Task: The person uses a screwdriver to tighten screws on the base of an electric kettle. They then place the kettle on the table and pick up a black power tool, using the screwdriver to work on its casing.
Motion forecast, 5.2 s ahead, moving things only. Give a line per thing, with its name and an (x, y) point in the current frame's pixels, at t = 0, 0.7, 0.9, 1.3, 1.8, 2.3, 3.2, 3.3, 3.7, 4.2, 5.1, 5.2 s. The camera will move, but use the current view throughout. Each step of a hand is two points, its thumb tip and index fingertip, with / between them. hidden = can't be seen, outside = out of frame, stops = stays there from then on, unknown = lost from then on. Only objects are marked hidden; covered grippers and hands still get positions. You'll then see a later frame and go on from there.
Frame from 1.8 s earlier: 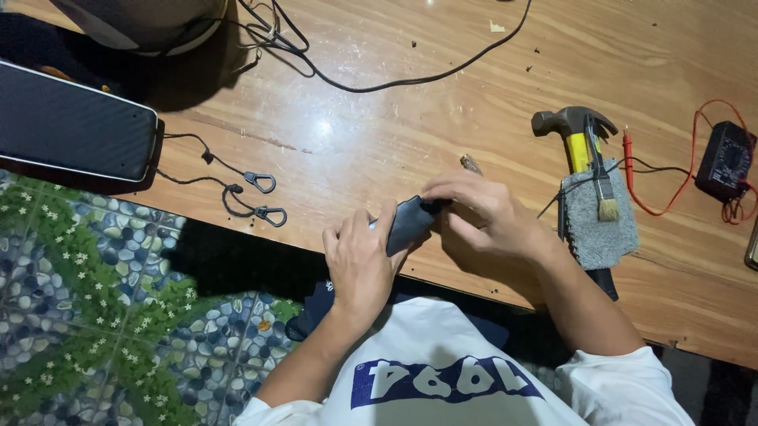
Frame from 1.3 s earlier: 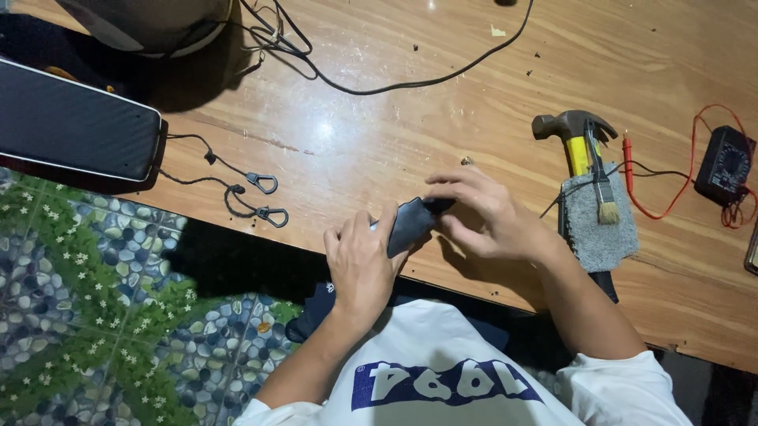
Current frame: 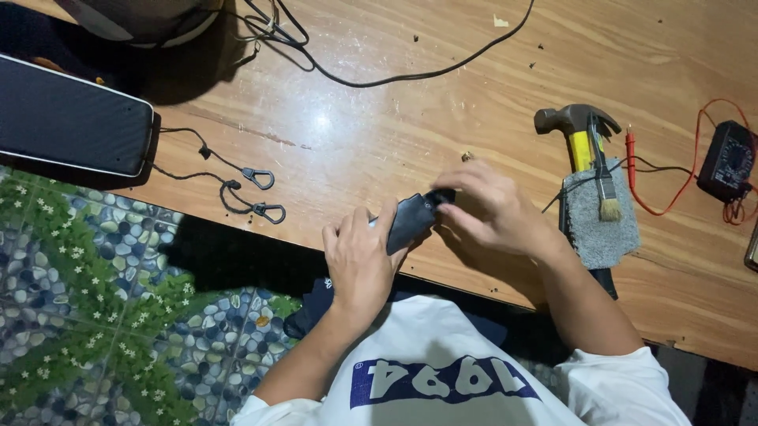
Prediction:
black power tool body with orange ring: (399, 227) (400, 228) (399, 227) (402, 226) (403, 227) (396, 214) (408, 161) (421, 167) (431, 162) (438, 146) (483, 115) (471, 124)
small black screw knob: (442, 196) (444, 196) (449, 198) (451, 183) (455, 164) (458, 148) stops
left hand: (409, 247)/(395, 203) (412, 246)/(395, 204) (410, 246)/(395, 204) (410, 246)/(393, 206) (413, 244)/(394, 207) (404, 237)/(380, 196) (457, 194)/(403, 108) (465, 188)/(419, 107) (480, 196)/(423, 97) (335, 158)/(333, 119) (328, 165)/(339, 133) (338, 162)/(350, 133)
right hand: (445, 208)/(433, 184) (444, 213)/(434, 180) (454, 206)/(438, 188) (451, 138)/(451, 127) (453, 123)/(453, 115) (436, 207)/(415, 176) (418, 197)/(415, 150) (428, 193)/(422, 165) (431, 193)/(432, 169) (422, 187)/(426, 157) (498, 143)/(471, 158) (495, 145)/(465, 165)

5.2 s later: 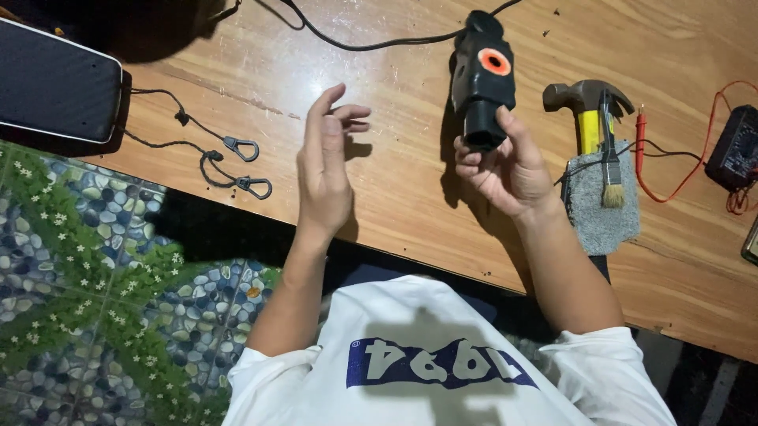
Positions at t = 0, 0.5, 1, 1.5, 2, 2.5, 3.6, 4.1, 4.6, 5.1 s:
black power tool body with orange ring: (483, 78) (420, 115) (412, 122) (385, 135) (387, 140) (414, 150) stops
clear-handled screwdriver: (487, 143) (487, 143) (487, 143) (487, 143) (483, 157) (446, 165) (422, 185) (391, 197) (338, 207) (333, 204)
left hand: (330, 119)/(345, 85) (383, 105)/(437, 141) (387, 119)/(410, 115) (342, 130)/(394, 158) (346, 133)/(395, 161) (378, 148)/(426, 167) (373, 157)/(411, 162) (373, 161)/(411, 164) (375, 165)/(410, 157) (374, 164)/(412, 166)
right hand: (508, 105)/(473, 127) (403, 205)/(436, 179) (417, 213)/(423, 187) (471, 176)/(481, 142) (495, 170)/(501, 133) (485, 164)/(531, 119) (460, 172)/(494, 145) (449, 182)/(484, 164) (439, 202)/(458, 203) (463, 184)/(474, 187)

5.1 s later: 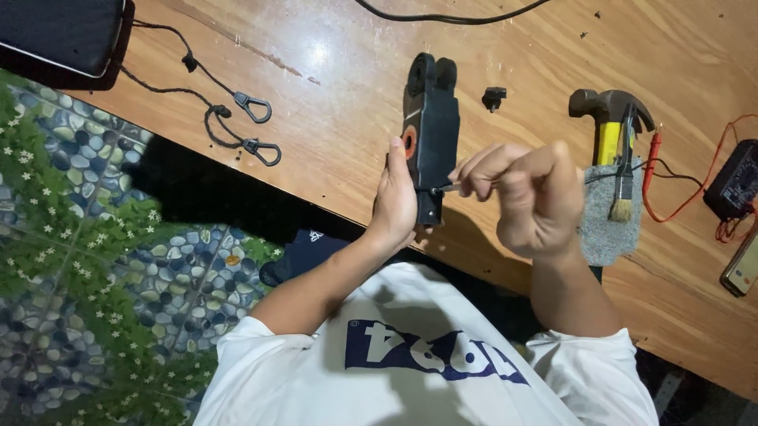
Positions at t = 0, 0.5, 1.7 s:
clear-handled screwdriver: (464, 186) (452, 189) (486, 173)
right hand: (510, 177)/(517, 182) (542, 172)/(507, 206) (474, 206)/(481, 153)

